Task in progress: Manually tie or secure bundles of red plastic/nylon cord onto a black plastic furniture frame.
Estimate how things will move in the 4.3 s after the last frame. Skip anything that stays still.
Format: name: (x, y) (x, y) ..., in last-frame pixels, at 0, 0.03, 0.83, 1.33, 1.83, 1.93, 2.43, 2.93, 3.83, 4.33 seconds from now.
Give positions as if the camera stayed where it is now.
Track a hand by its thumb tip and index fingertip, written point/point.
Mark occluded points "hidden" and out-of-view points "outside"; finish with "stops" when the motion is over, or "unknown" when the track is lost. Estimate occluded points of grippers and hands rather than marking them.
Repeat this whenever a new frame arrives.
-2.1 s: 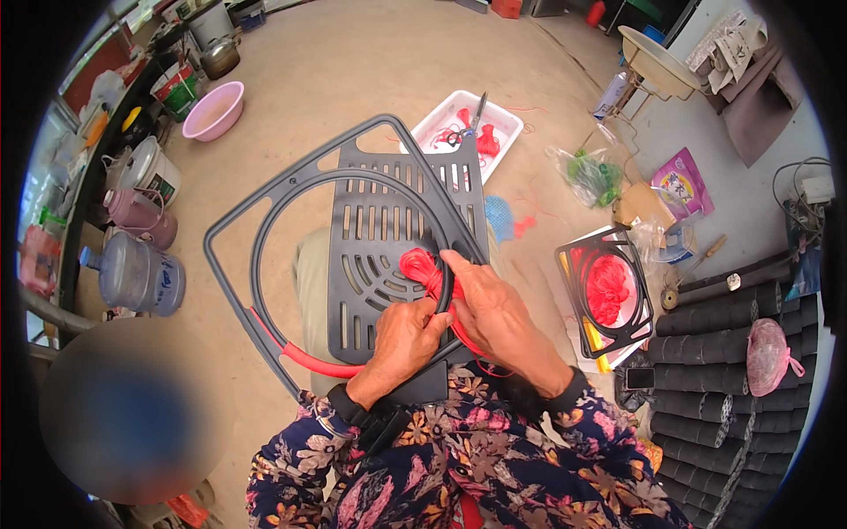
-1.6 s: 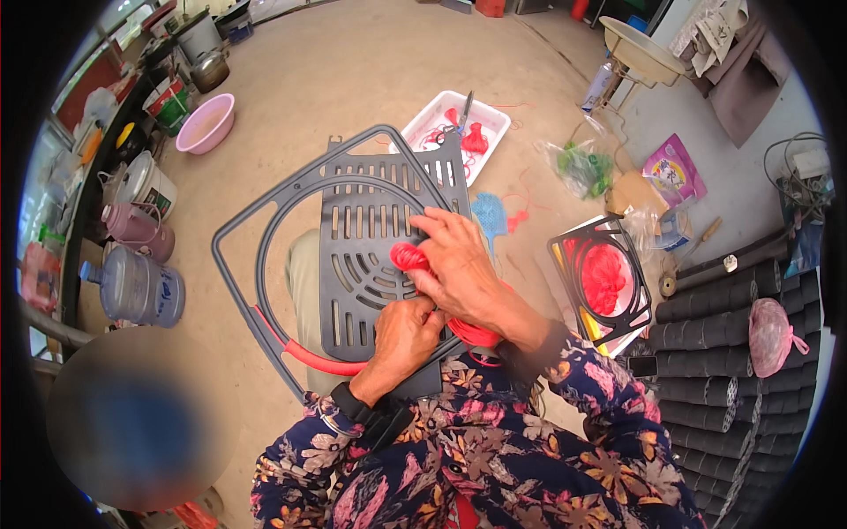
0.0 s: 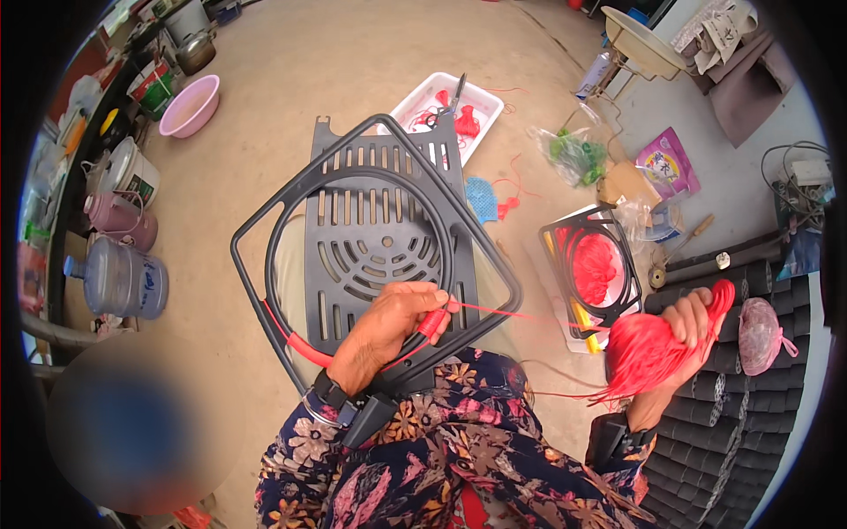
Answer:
bundle of red nylon cord: (658, 346) (659, 342) (592, 309) (616, 315) (631, 314) (635, 313) (644, 308) (611, 299) (593, 318) (596, 313)
left hand: (444, 294)/(452, 310) (444, 294)/(453, 311) (438, 286)/(438, 300) (437, 287)/(439, 300) (410, 297)/(410, 271) (414, 298)/(414, 271) (597, 331)/(587, 285) (569, 303)/(575, 282) (568, 325)/(587, 298) (570, 341)/(592, 321)
right hand: (719, 299)/(704, 304) (717, 298)/(703, 302) (645, 282)/(634, 280) (667, 286)/(659, 286) (684, 275)/(672, 272) (687, 271)/(673, 271) (698, 262)/(681, 265) (638, 288)/(634, 251) (606, 304)/(592, 282) (602, 309)/(590, 283)

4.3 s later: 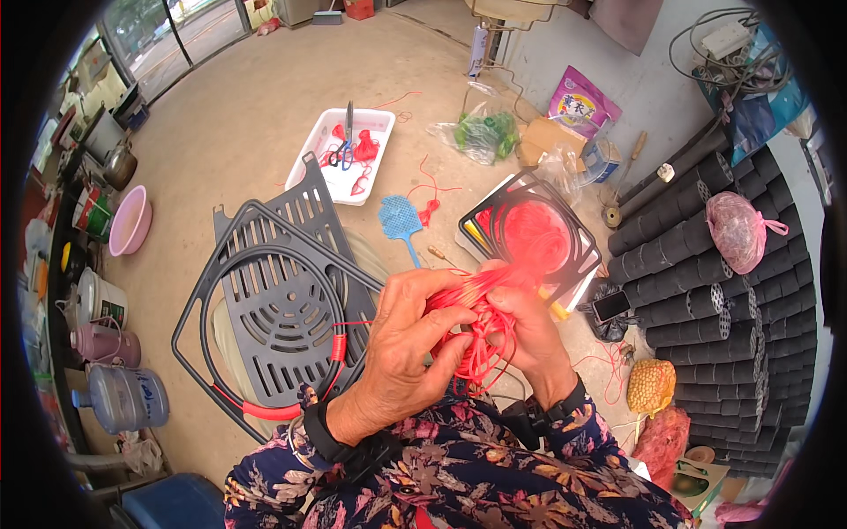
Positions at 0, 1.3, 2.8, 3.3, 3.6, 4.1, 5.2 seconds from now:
bundle of red nylon cord: (487, 299) (465, 292) (452, 304) (447, 305) (450, 305) (459, 296) (439, 300)
left hand: (462, 339)/(470, 314) (430, 336)/(425, 332) (426, 344)/(420, 334) (423, 344)/(416, 335) (424, 346)/(418, 337) (428, 347)/(418, 341) (392, 345)/(397, 337)
right hand: (498, 291)/(480, 268) (473, 288)/(459, 266) (452, 295)/(441, 279) (453, 302)/(444, 281) (450, 304)/(445, 282) (452, 301)/(452, 277) (439, 292)/(428, 280)

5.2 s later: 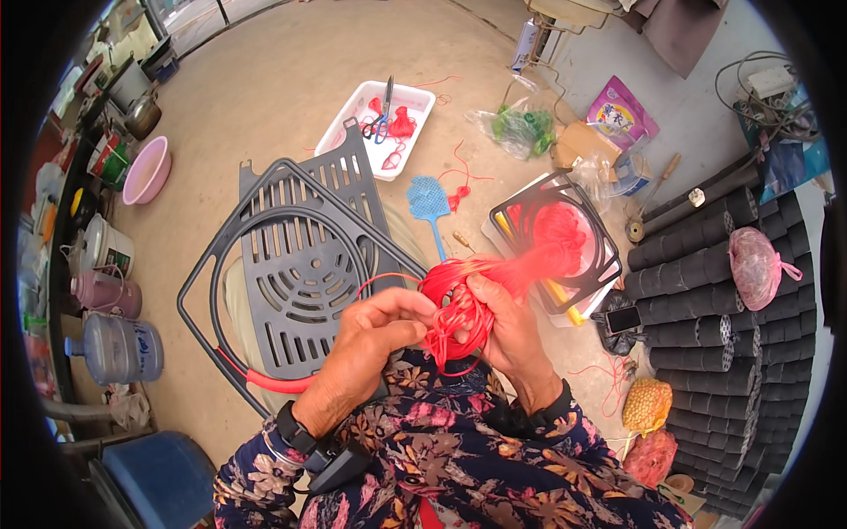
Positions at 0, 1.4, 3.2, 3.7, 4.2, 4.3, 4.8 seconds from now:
bundle of red nylon cord: (479, 287) (402, 288) (408, 284) (431, 270) (439, 265) (435, 260) (434, 254)
left hand: (424, 327)/(430, 320) (350, 285)/(349, 284) (357, 297)/(365, 298) (356, 294)/(372, 305) (344, 286)/(352, 274) (346, 290)/(355, 276) (328, 277)/(338, 253)
right hand: (479, 278)/(468, 264) (416, 262)/(402, 260) (418, 252)/(406, 245) (427, 238)/(414, 225) (442, 232)/(427, 223) (437, 234)/(424, 224) (437, 222)/(427, 222)

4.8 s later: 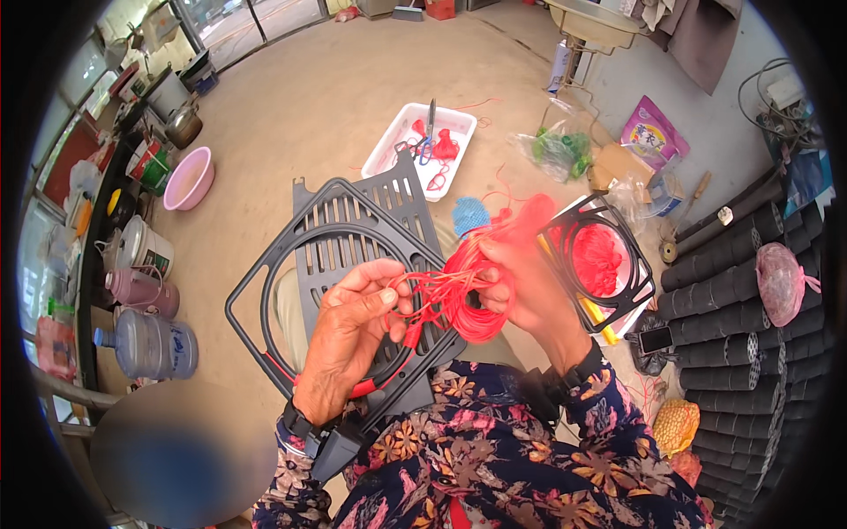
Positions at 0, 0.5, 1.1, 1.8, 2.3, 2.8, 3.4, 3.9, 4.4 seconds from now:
bundle of red nylon cord: (487, 271) (503, 267) (561, 267) (555, 276) (553, 279) (545, 281) (527, 274) (525, 279) (519, 285)
left hand: (391, 288)/(399, 267) (334, 292)/(351, 273) (450, 318)/(457, 294) (479, 316)/(480, 314) (453, 303)/(460, 306) (484, 314)/(482, 285) (501, 337)/(484, 326) (479, 328)/(473, 325) (463, 331)/(463, 321)
right hand: (489, 242)/(480, 242) (501, 238)/(494, 240) (587, 228)/(560, 221) (574, 230)/(549, 223) (575, 233)/(548, 239) (581, 242)/(551, 242) (567, 259)/(534, 251) (562, 255)/(531, 249) (551, 269)/(523, 261)

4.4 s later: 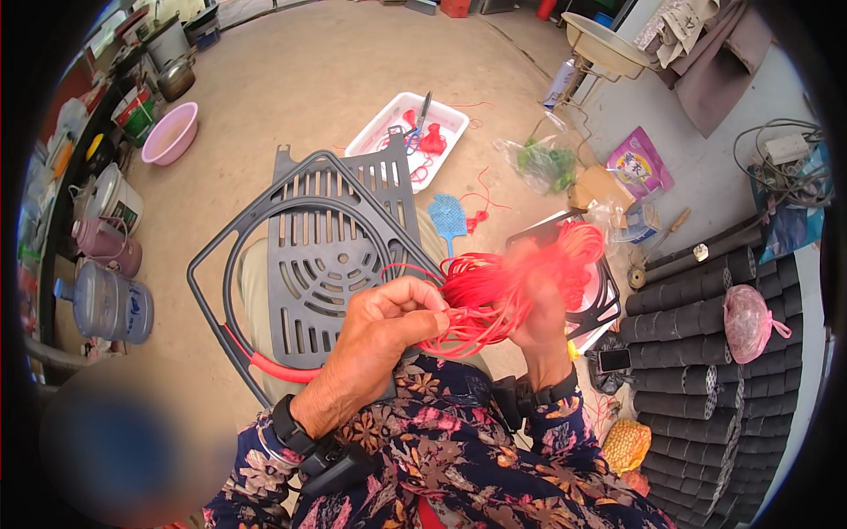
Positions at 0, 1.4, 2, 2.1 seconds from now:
bundle of red nylon cord: (506, 286) (488, 293) (497, 294) (497, 295)
left hand: (442, 325)/(443, 314) (449, 319)/(451, 316) (448, 312)/(456, 305) (447, 311)/(455, 301)
right hand: (540, 273)/(511, 262) (489, 291)/(478, 276) (449, 328)/(447, 290) (449, 326)/(449, 290)

